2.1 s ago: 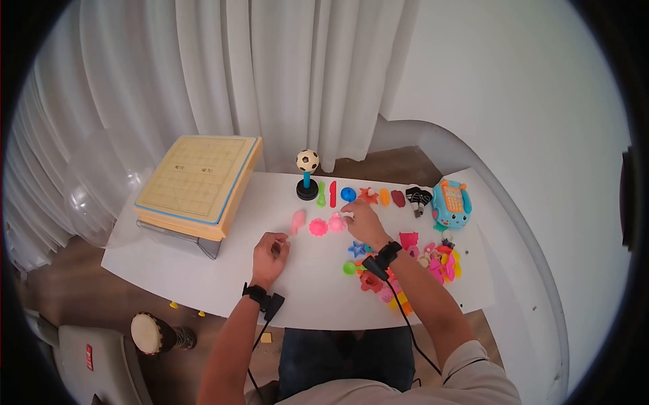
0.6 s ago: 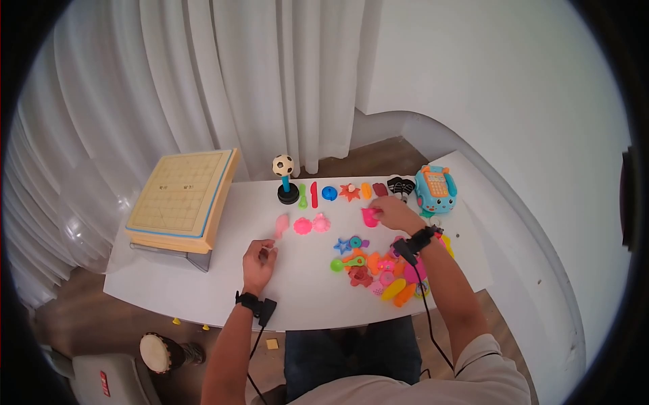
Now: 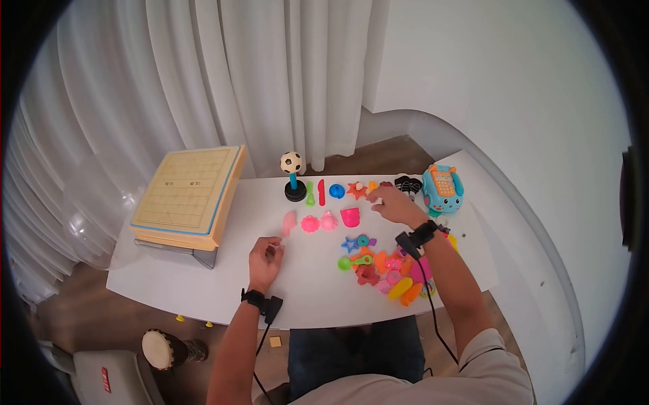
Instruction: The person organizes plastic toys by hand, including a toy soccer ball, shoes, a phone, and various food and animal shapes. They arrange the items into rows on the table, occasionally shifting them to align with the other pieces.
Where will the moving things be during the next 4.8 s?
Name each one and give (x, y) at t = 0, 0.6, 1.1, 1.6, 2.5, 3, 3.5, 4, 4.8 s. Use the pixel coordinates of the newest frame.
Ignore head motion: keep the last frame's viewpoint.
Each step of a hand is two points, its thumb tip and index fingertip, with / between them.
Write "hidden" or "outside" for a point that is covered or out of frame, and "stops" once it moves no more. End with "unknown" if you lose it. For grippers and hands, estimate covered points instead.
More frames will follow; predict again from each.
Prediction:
teal and purple toy: (365, 241) (372, 228) (365, 213) stops
blue toy star: (350, 244) (350, 244) (350, 244) (357, 232) (386, 216) stops
purple and pink toy shoe: (405, 243) (405, 243) (405, 243) (405, 243) (405, 243) (404, 242) (404, 212) stops
left hand: (281, 248)/(279, 242) (282, 249)/(280, 242) (281, 248)/(279, 242) (281, 247)/(280, 242) (280, 248)/(280, 243) (346, 276)/(351, 256) (341, 273)/(343, 260) (342, 273)/(343, 266) (341, 271)/(341, 265)
right hand: (373, 209)/(368, 201) (376, 232)/(377, 224) (366, 219)/(371, 211) (356, 236)/(356, 221) (416, 243)/(410, 231) (411, 238)/(409, 235) (403, 208)/(407, 205) (401, 211)/(407, 206) (399, 212)/(404, 207)

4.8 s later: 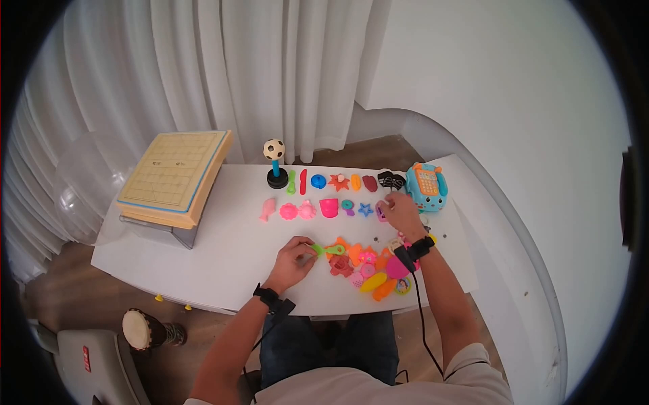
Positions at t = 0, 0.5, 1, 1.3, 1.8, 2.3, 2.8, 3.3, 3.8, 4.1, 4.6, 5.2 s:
green toy scoop: (327, 250) (324, 248) (402, 205) (397, 213) stops
orange toy carrot: (384, 290) (384, 290) (384, 290) (384, 290) (384, 290) (384, 290) (384, 290) (384, 290) (384, 290) (384, 290) (344, 321) (401, 291)
right hand: (378, 206)/(385, 202) (339, 244)/(337, 242) (407, 213)/(408, 215) (403, 219)/(407, 219) (399, 219)/(406, 221) (394, 214)/(405, 216) (409, 225)/(411, 222) (412, 225)/(411, 221) (427, 229)/(425, 226) (448, 294)/(443, 296) (344, 326)/(350, 312) (396, 299)/(404, 282)

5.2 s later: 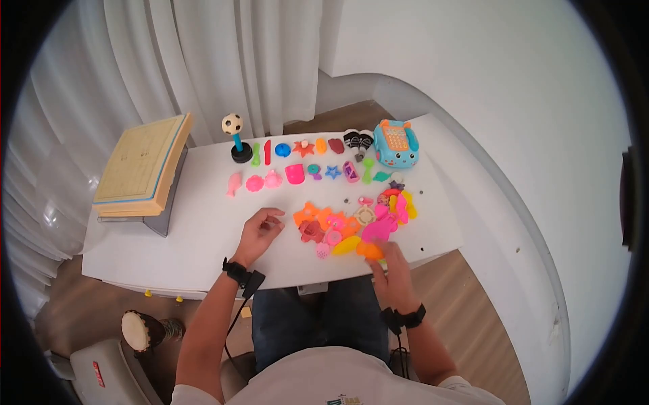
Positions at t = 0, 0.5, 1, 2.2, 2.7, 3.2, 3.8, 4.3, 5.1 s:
orange toy carrot: (369, 250) (319, 205) stops
small teal toy fish: (381, 176) (381, 176) (381, 176) (379, 170) (333, 218) (337, 224) stops
left hand: (281, 227)/(282, 216) (315, 240)/(310, 203) (314, 238)/(307, 207) unknown
right hand: (369, 261)/(375, 240) (321, 215)/(324, 201) (393, 179)/(393, 175) (378, 176)/(378, 161) (340, 220)/(336, 205) (403, 189)/(398, 182) (395, 183)/(391, 179) (379, 183)/(370, 174) (353, 181)/(345, 158)

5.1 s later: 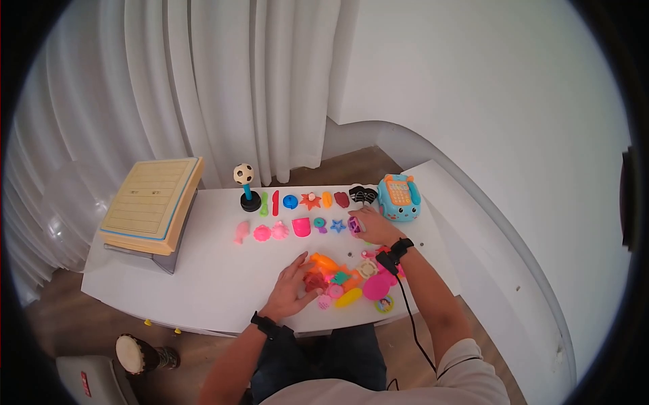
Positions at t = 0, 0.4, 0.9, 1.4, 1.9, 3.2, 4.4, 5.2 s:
orange toy carrot: (324, 262) (324, 262) (324, 262) (324, 262) (324, 262) (324, 262) (332, 249) (274, 288)
right hand: (357, 235)/(350, 213) (381, 214)/(397, 188) (386, 209)/(420, 190) (407, 211)/(416, 203) (395, 237)/(389, 231) (387, 248)/(372, 235) (330, 261)/(335, 245) (355, 303)/(346, 291)

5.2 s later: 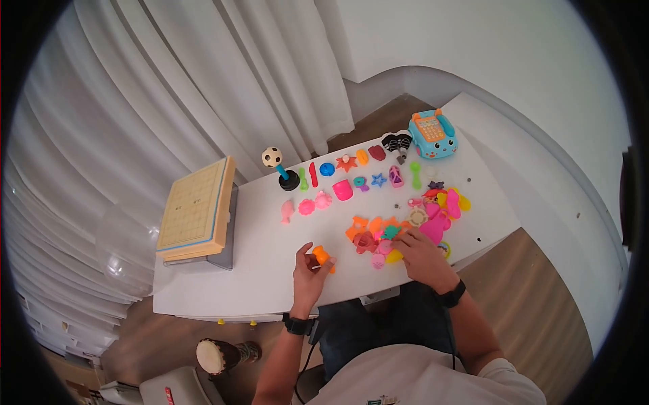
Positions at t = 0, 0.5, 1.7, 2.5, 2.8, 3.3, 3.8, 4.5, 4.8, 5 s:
orange toy carrot: (322, 257) (310, 231) (315, 231) stops
yellow toy corn: (394, 256) (331, 235) stops
red toy chili pepper: (434, 192) (434, 192) (434, 192) (434, 192) (434, 192) (421, 190) (375, 213) (301, 248) (292, 235) (292, 239)
left hand: (331, 257)/(317, 247) (319, 231)/(302, 223) (318, 234)/(303, 228) (312, 230)/(300, 230) (296, 242)/(291, 240) (284, 265)/(281, 263) (340, 256)/(328, 242) (312, 258)/(300, 253) (301, 242)/(292, 241) (303, 242)/(291, 238)
right hand: (407, 256)/(395, 245) (343, 235)/(326, 232) (428, 213)/(419, 206) (472, 215)/(470, 207) (444, 202)/(435, 194) (427, 198)/(422, 192) (379, 200)/(377, 180) (341, 262)/(340, 247) (365, 283)/(359, 277) (368, 284)/(360, 279)

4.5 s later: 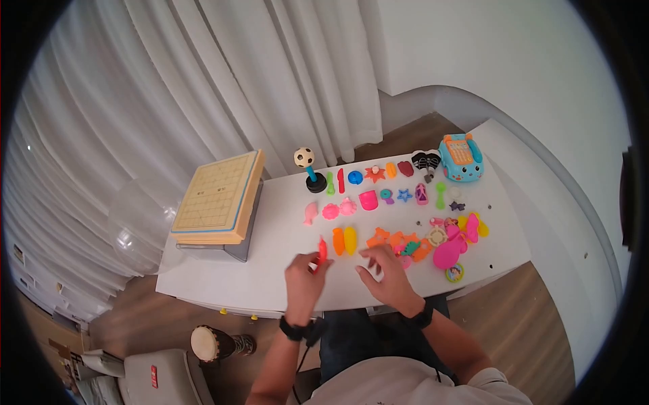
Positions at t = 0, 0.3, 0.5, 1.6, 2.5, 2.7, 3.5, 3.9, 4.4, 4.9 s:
red toy chili pepper: (322, 251) (313, 237) (313, 240) hidden (316, 239) stops
left hand: (332, 262)/(320, 255) (321, 245)/(311, 243) (323, 245)/(311, 240) (340, 241)/(326, 232) (311, 245)/(297, 240) (313, 250)/(300, 244) (340, 243)/(330, 246) (340, 243)/(331, 249) (292, 262)/(291, 261) (297, 268)/(296, 271)
right hand: (361, 270)/(362, 255) (379, 294)/(374, 287) (381, 295)/(375, 289) (383, 297)/(378, 290) (382, 297)/(377, 290) (381, 293)/(377, 285) (344, 246)/(344, 215) (345, 251)/(344, 216) (402, 238)/(405, 213) (383, 266)/(381, 247)

